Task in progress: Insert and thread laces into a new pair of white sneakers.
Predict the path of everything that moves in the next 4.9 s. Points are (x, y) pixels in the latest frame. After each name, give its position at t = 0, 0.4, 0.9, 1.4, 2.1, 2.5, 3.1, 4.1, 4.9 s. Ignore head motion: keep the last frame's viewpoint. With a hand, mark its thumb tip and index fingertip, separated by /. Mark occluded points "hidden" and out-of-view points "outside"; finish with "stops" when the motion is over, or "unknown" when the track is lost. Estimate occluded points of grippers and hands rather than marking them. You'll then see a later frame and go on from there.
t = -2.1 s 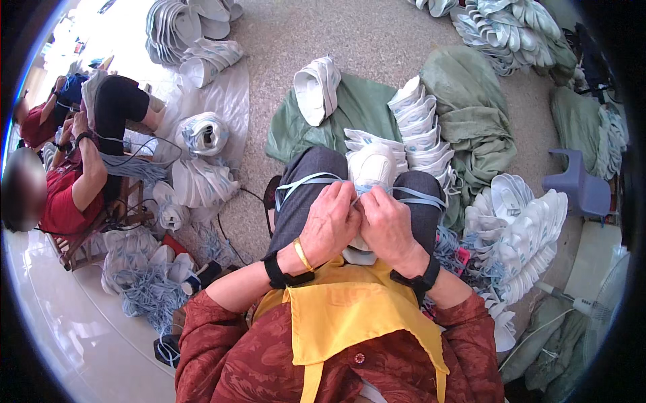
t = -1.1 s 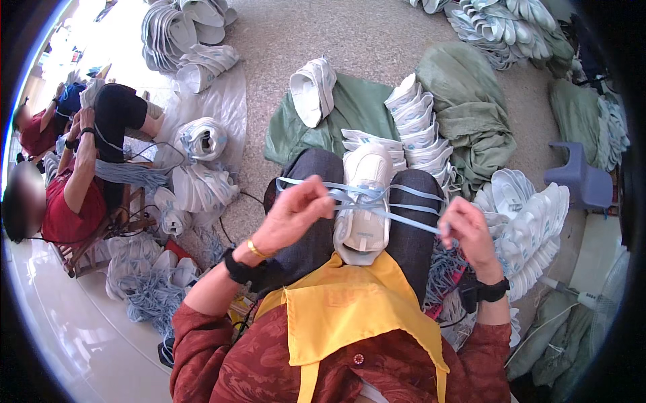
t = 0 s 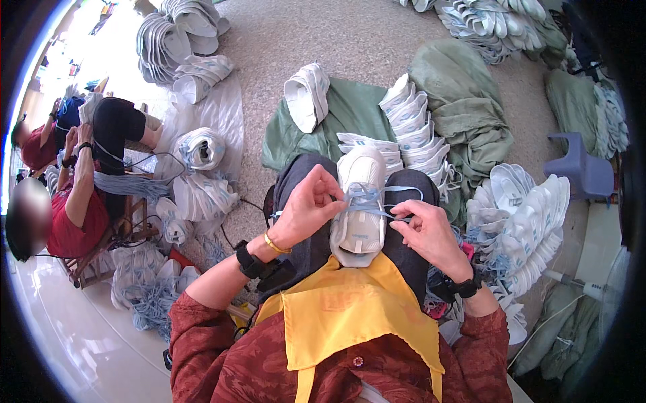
left hand: (343, 203)/(336, 189) (350, 206)/(339, 207) (348, 204)/(332, 206) (350, 209)/(343, 197) (350, 217)/(344, 212) (345, 219)/(338, 214) (228, 231)/(221, 228) (235, 223)/(229, 220) (155, 211)/(151, 210)
right hand: (394, 224)/(395, 211) (393, 221)/(397, 212) (400, 222)/(406, 223) (434, 254)/(437, 255) (376, 207)/(380, 202) (383, 204)/(389, 203) (382, 215)/(383, 198) (417, 223)/(418, 219) (520, 236)/(520, 231)

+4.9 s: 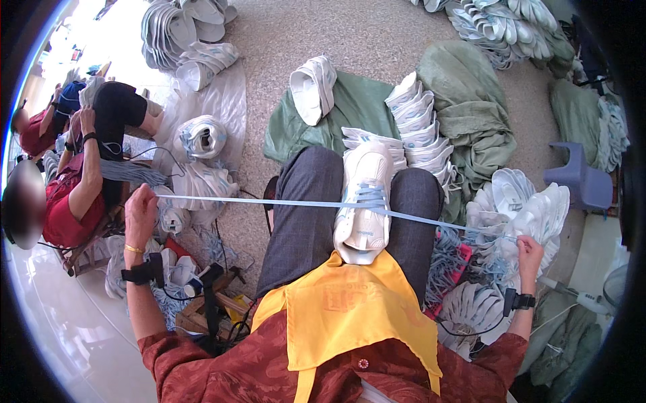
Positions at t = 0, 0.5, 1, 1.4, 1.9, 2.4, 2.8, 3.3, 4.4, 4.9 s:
left hand: (154, 199)/(149, 197) (130, 192)/(126, 190) (132, 139)/(132, 140) (292, 233)/(284, 229) (325, 220)/(316, 214) (332, 217)/(324, 212) (333, 205)/(325, 203) (339, 197)/(332, 196) (348, 202)/(340, 197) (347, 202)/(339, 199)
right hand: (519, 241)/(519, 236) (535, 243)/(535, 239) (535, 196)/(531, 196) (409, 233)/(408, 235) (394, 203)/(393, 202) (393, 205)/(393, 202) (392, 204)/(393, 201) (390, 204)/(392, 204) (390, 204)/(395, 203) (387, 215)/(395, 207)

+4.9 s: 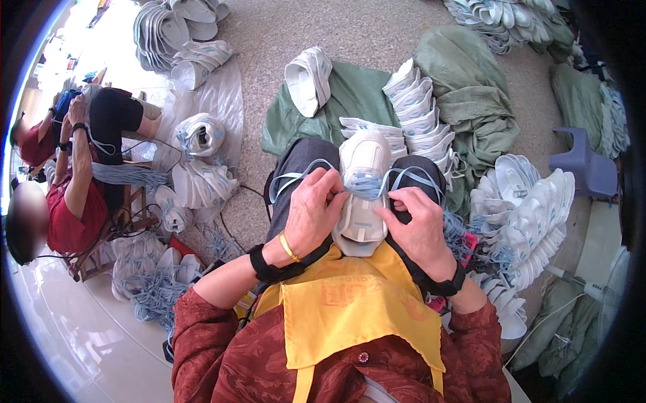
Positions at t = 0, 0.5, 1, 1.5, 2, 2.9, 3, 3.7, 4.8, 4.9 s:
left hand: (345, 193)/(336, 191) (345, 192)/(340, 190) (353, 210)/(342, 196) (347, 206)/(344, 195) (345, 201)/(341, 194) (299, 207)/(294, 207) (284, 208)/(279, 209) (333, 187)/(338, 172) (349, 207)/(343, 200) (350, 208)/(343, 201)
right hand: (386, 205)/(394, 197) (391, 206)/(389, 193) (384, 201)/(385, 196) (357, 203)/(357, 199) (383, 219)/(391, 217) (459, 213)/(459, 219) (476, 210)/(475, 217) (460, 209)/(459, 198) (432, 210)/(431, 204) (415, 202)/(415, 194)

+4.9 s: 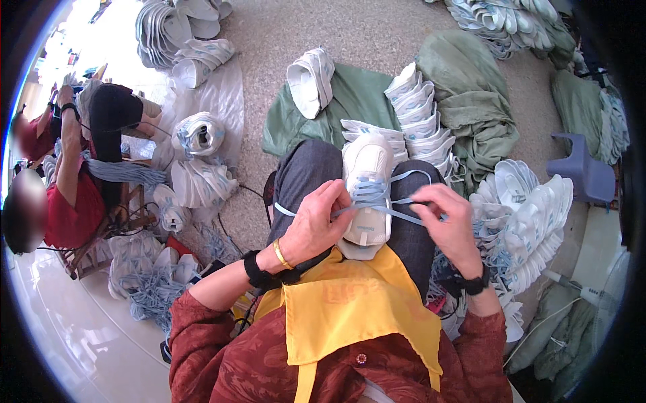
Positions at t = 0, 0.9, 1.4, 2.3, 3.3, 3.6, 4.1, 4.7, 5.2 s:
left hand: (352, 211)/(345, 204) (268, 222)/(257, 211) (211, 234)/(200, 224) (336, 223)/(326, 218) (336, 152)/(327, 150) (335, 153)/(327, 150) (366, 210)/(373, 199) (344, 203)/(336, 193) (333, 203)/(325, 194)
right hand: (417, 206)/(417, 198) (397, 198)/(397, 192) (395, 206)/(396, 199) (391, 227)/(394, 225) (392, 225)/(394, 216) (382, 236)/(383, 236) (397, 242)/(392, 242) (452, 254)/(448, 254) (469, 267)/(467, 266)

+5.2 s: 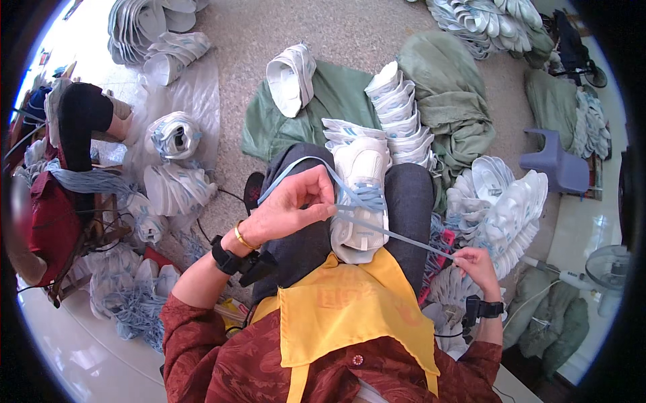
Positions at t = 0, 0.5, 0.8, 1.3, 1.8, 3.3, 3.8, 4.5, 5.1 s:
left hand: (335, 210)/(327, 202) (288, 185)/(271, 193) (273, 183)/(264, 179) (355, 233)/(355, 227) (351, 220)/(348, 216) (349, 213)/(346, 209) (357, 212)/(354, 208) (357, 213)/(357, 208) (355, 207)/(352, 204)
right hand: (455, 259)/(453, 258) (433, 255)/(430, 251) (378, 243)/(376, 238) (365, 234)/(368, 228) (374, 216)/(372, 209) (375, 247)/(372, 240) (375, 246)/(371, 240) (376, 244)/(372, 238) (376, 240)/(377, 234)

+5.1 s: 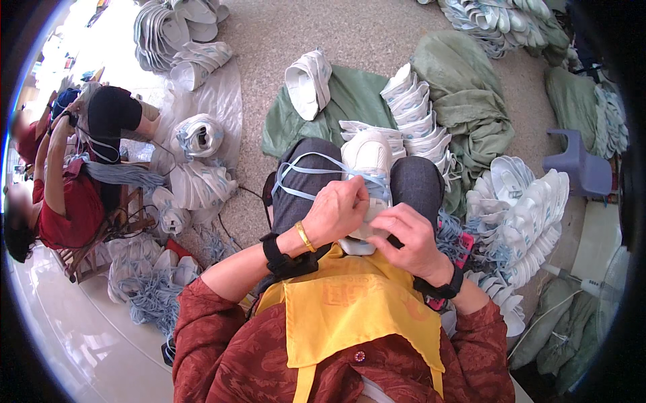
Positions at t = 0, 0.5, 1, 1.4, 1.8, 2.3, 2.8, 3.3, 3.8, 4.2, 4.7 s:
left hand: (360, 200)/(357, 197) (361, 201)/(353, 195) (305, 177)/(296, 177) (317, 177)/(304, 173) (356, 202)/(364, 185) (336, 182)/(347, 173) (334, 206)/(333, 202) (326, 207)/(319, 204) (345, 199)/(339, 199) (358, 213)/(354, 208) (355, 213)/(350, 208)
right hand: (378, 232)/(377, 225) (387, 204)/(392, 203) (418, 187)/(413, 197) (453, 182)/(450, 186) (548, 207)/(545, 204) (488, 188)/(486, 183) (392, 187)/(385, 181) (366, 213)/(366, 211) (488, 186)/(486, 209) (415, 199)/(414, 186) (387, 210)/(391, 207)

